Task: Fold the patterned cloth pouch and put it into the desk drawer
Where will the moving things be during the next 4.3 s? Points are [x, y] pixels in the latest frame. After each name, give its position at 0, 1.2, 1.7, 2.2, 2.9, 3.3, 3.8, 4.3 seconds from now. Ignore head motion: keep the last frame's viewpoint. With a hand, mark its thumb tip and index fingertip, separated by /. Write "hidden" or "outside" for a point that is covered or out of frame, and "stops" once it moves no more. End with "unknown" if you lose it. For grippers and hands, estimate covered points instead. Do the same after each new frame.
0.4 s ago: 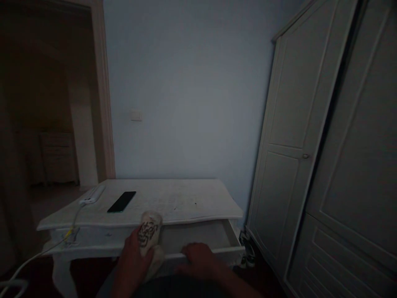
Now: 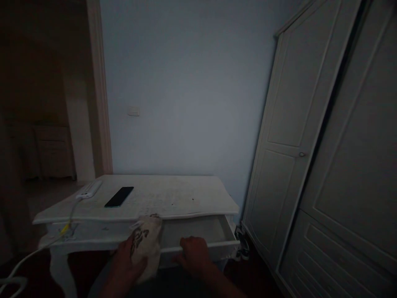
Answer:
beige patterned cloth pouch: [147, 243] [165, 270] [162, 260] [160, 242] [171, 267] [150, 260] [170, 259] [150, 262]
white desk drawer: [194, 238] [195, 247] [196, 246] stops
left hand: [141, 257]/[137, 239] [157, 278]/[167, 260] [157, 273]/[173, 241] [156, 243]/[167, 228] [179, 285]/[179, 249] [152, 279]/[169, 256] [187, 272]/[190, 255] [142, 279]/[156, 255]
right hand: [173, 262]/[181, 251] [200, 267]/[205, 252] [195, 271]/[199, 251] [195, 271]/[200, 254] [206, 270]/[215, 255] [204, 269]/[216, 258] stops

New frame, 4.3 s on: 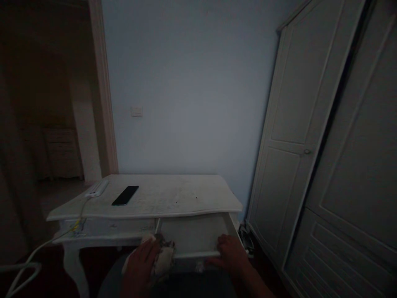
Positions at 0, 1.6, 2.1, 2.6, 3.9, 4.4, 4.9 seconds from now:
beige patterned cloth pouch: [156, 256] [148, 267] [162, 259] [159, 261] [176, 242] [230, 232] [195, 261]
white desk drawer: [197, 240] [196, 241] [196, 239] [195, 242] [210, 236] [195, 244] [196, 238]
left hand: [149, 271]/[162, 249] [158, 260]/[156, 248] [168, 263]/[184, 248] [161, 264]/[173, 244] [164, 218]/[174, 220] [185, 260]/[186, 247] [180, 252]/[183, 250]
right hand: [206, 263]/[218, 252] [206, 263]/[219, 254] [206, 263]/[218, 251] [222, 260]/[229, 252] outside/[196, 219] [233, 248]/[233, 229] [198, 270]/[198, 252]

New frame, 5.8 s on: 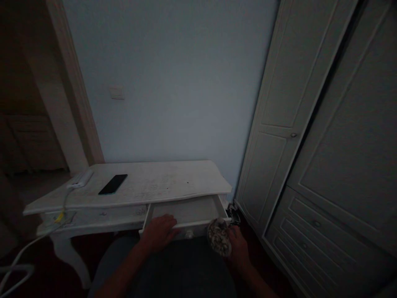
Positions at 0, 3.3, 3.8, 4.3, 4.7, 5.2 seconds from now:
beige patterned cloth pouch: [220, 237] [181, 237] [168, 242] [221, 234] [210, 230] [160, 255]
left hand: [178, 229]/[175, 229] [168, 224]/[169, 226] [171, 221]/[169, 230] stops
right hand: [225, 239]/[223, 230] [190, 234]/[186, 224] [159, 241]/[160, 239] [228, 233]/[220, 223] [210, 237]/[210, 225] [160, 248]/[159, 243]

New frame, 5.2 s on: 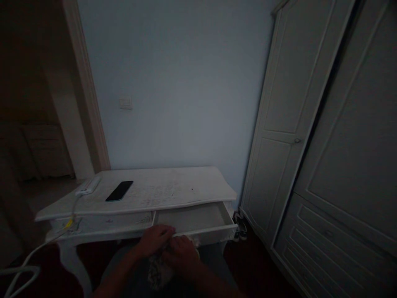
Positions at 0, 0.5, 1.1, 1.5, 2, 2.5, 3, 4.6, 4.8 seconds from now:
beige patterned cloth pouch: [165, 265] [162, 265] [158, 266] [212, 241] [203, 238] [220, 244] [222, 242] [152, 268] [171, 249]
left hand: [174, 228]/[173, 237] [174, 239]/[173, 238] [171, 223]/[171, 235] [175, 234]/[172, 238] [173, 235]/[172, 234] [173, 239]/[172, 235] [174, 239]/[173, 236] [175, 214]/[175, 244] [176, 216]/[174, 239]

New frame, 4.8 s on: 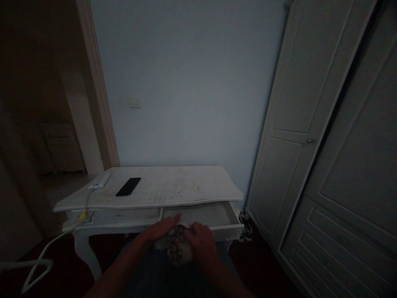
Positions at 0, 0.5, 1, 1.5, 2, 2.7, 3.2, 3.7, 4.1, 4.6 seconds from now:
beige patterned cloth pouch: [177, 245] [218, 247] [236, 241] [191, 228] [211, 239] [211, 236] [219, 242] [192, 223] [183, 253] [202, 217]
white desk drawer: [200, 222] [199, 222] [198, 223] [198, 222] [197, 236] [199, 234] [199, 238] stops
left hand: [182, 213]/[180, 236] [185, 222]/[177, 236] [185, 229]/[179, 235] [175, 236]/[177, 234] [172, 258]/[180, 253] [174, 257]/[177, 251] [174, 263]/[177, 258] [175, 271]/[178, 266] [177, 272]/[176, 259] [176, 272]/[171, 266]
right hand: [185, 239]/[183, 232] [227, 249]/[221, 236] [242, 241]/[236, 229] [188, 236]/[190, 219] [207, 246]/[204, 232] [214, 247]/[205, 229] [219, 252]/[211, 236] [187, 223]/[191, 211] [188, 264]/[185, 258] [203, 218]/[203, 206]

